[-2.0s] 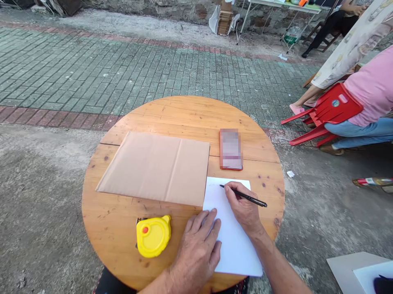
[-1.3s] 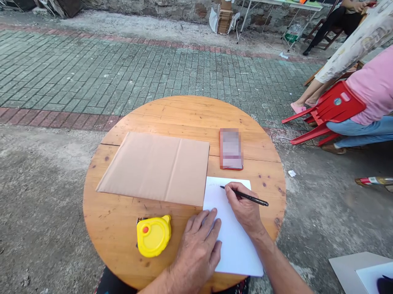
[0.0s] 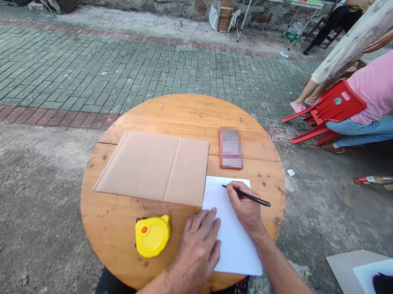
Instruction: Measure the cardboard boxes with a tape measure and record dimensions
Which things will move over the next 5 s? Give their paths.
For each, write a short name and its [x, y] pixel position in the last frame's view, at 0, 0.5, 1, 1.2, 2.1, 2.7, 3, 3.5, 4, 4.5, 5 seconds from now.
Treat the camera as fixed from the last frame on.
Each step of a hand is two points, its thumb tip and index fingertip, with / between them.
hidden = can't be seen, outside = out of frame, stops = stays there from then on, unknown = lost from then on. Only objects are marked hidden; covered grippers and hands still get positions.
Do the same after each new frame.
black pen: [247, 195] [254, 197] [248, 195] [249, 196] [280, 211] [254, 242] [243, 238] [239, 289] stops
yellow tape measure: [152, 235] [152, 235] [152, 235] [152, 235] [152, 235] [152, 235] [152, 235] [152, 235] [152, 235] [152, 234] [165, 274]
brown cardboard box: [155, 167] [155, 167] [155, 167] [155, 167] [155, 167] [155, 167] [155, 167] [155, 167] [158, 183] [155, 186] [155, 186]
right hand: [230, 185]/[227, 190] [234, 186]/[231, 189] [231, 186]/[229, 189] [232, 185]/[230, 190] [254, 191]/[251, 188] [244, 210]/[233, 198] [249, 211]/[232, 197] [244, 222]/[236, 207] [209, 216]/[204, 192] [155, 256]/[162, 224] outside/[175, 252]

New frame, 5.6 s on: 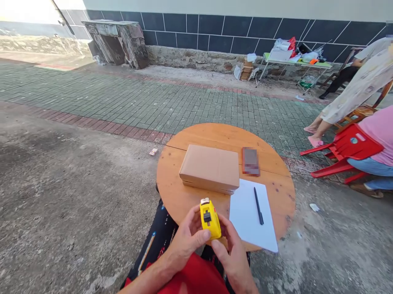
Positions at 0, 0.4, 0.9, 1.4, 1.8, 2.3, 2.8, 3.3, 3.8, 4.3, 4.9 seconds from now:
yellow tape measure: [210, 220] [229, 224] [234, 228] [239, 176] [241, 202] [237, 217] [228, 220] [244, 215] [226, 225] [254, 213] [251, 146]
left hand: [210, 231]/[210, 208] [207, 234]/[211, 221] [186, 209]/[188, 196] [188, 157]/[192, 155] [183, 181]/[183, 169] [202, 212]/[204, 209] [206, 216]/[205, 224] [193, 206]/[188, 215] [211, 219]/[207, 222] [178, 188]/[174, 189] [184, 146]/[181, 147]
right hand: [211, 238]/[215, 215] [224, 230]/[228, 214] [235, 231]/[231, 212] [240, 172]/[239, 163] [244, 204]/[239, 190] [241, 216]/[235, 206] [230, 229]/[224, 212] [244, 218]/[240, 204] [230, 235]/[217, 214] [255, 221]/[245, 200] [248, 152]/[242, 143]

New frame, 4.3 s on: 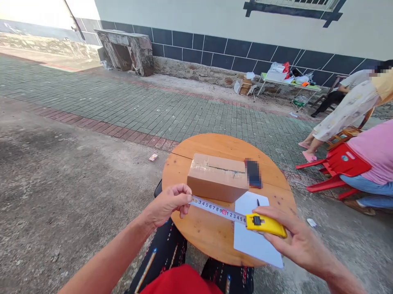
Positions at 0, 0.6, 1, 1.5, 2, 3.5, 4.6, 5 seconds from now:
yellow tape measure: [265, 225] [258, 160] [261, 162] [259, 167] [255, 166] [262, 166] [262, 224] [254, 217]
left hand: [194, 197]/[189, 197] [194, 155]/[191, 157] [199, 156]/[196, 157] [201, 155]/[199, 156] [199, 155]/[198, 157] [201, 154]/[197, 156] [252, 162]/[250, 164] [253, 164]/[250, 166]
right hand: [264, 232]/[254, 212] [255, 166]/[249, 156] [258, 168]/[251, 160] [262, 172]/[249, 164] [255, 171]/[249, 168] [267, 171]/[251, 164] [274, 220]/[248, 204] [271, 207]/[247, 199]

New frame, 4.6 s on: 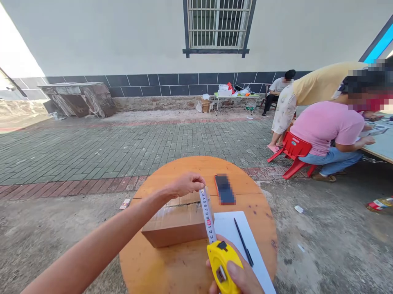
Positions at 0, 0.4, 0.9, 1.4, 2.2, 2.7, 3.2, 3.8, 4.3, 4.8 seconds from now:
yellow tape measure: [224, 264] [218, 256] [221, 257] [218, 258] [219, 254] [224, 288] [207, 274] [221, 260] [205, 220] [188, 272]
brown cardboard box: [176, 222] [176, 222] [176, 222] [176, 222] [176, 222] [176, 222] [176, 222] [179, 215] [173, 208] [173, 208]
left hand: [203, 187]/[204, 189] [209, 186]/[209, 188] [208, 188]/[207, 190] [207, 188]/[207, 190] [206, 184]/[207, 189] [153, 243]/[157, 238] [138, 255]/[143, 249] [147, 247]/[151, 243] [151, 215]/[152, 222] [138, 219]/[144, 221]
right hand: [230, 256]/[214, 236] [223, 240]/[211, 231] [227, 240]/[214, 229] [215, 245]/[212, 232] [215, 247]/[215, 228] outside/[202, 268] outside/[194, 249] [225, 290]/[207, 239] [207, 234]/[197, 214] outside/[175, 253]

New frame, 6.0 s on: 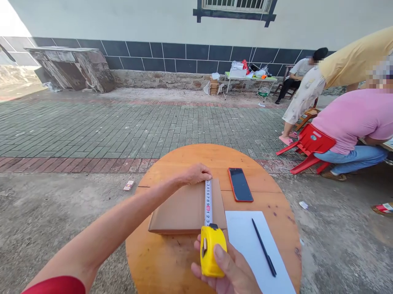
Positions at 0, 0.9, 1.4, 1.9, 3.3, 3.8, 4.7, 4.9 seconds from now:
yellow tape measure: [212, 250] [217, 264] [222, 268] [219, 263] [193, 283] [198, 279] stops
brown cardboard box: [187, 207] [185, 211] [184, 216] [184, 218] [185, 216] [189, 214] [188, 212] [183, 211]
left hand: [211, 179]/[210, 183] [205, 181]/[201, 188] [203, 182]/[204, 187] [203, 181]/[202, 187] [146, 283]/[137, 255] [156, 241]/[160, 224] [165, 257]/[147, 232] [159, 250]/[143, 227]
right hand: [218, 241]/[205, 235] [212, 274]/[215, 238] unknown

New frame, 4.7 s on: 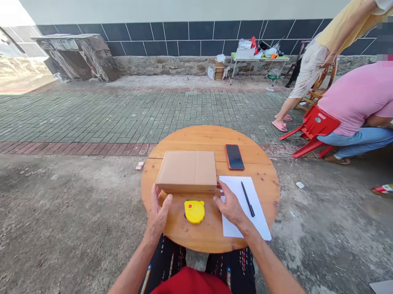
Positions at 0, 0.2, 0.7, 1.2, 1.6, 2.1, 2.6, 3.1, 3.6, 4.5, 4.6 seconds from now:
black pen: [247, 199] [247, 199] [249, 199] [272, 204] [304, 194] [267, 183] [255, 183] stops
left hand: [170, 196]/[157, 183] [166, 191]/[154, 179] [198, 218]/[195, 205] [215, 234]/[223, 223] [236, 233]/[242, 216] [239, 227]/[241, 213] [245, 222]/[243, 208] stops
right hand: [217, 197]/[214, 178] [214, 197]/[211, 179] [250, 203]/[251, 203] [281, 208]/[270, 203] [301, 190]/[295, 186] [259, 178]/[257, 180] [244, 179]/[242, 182] stops

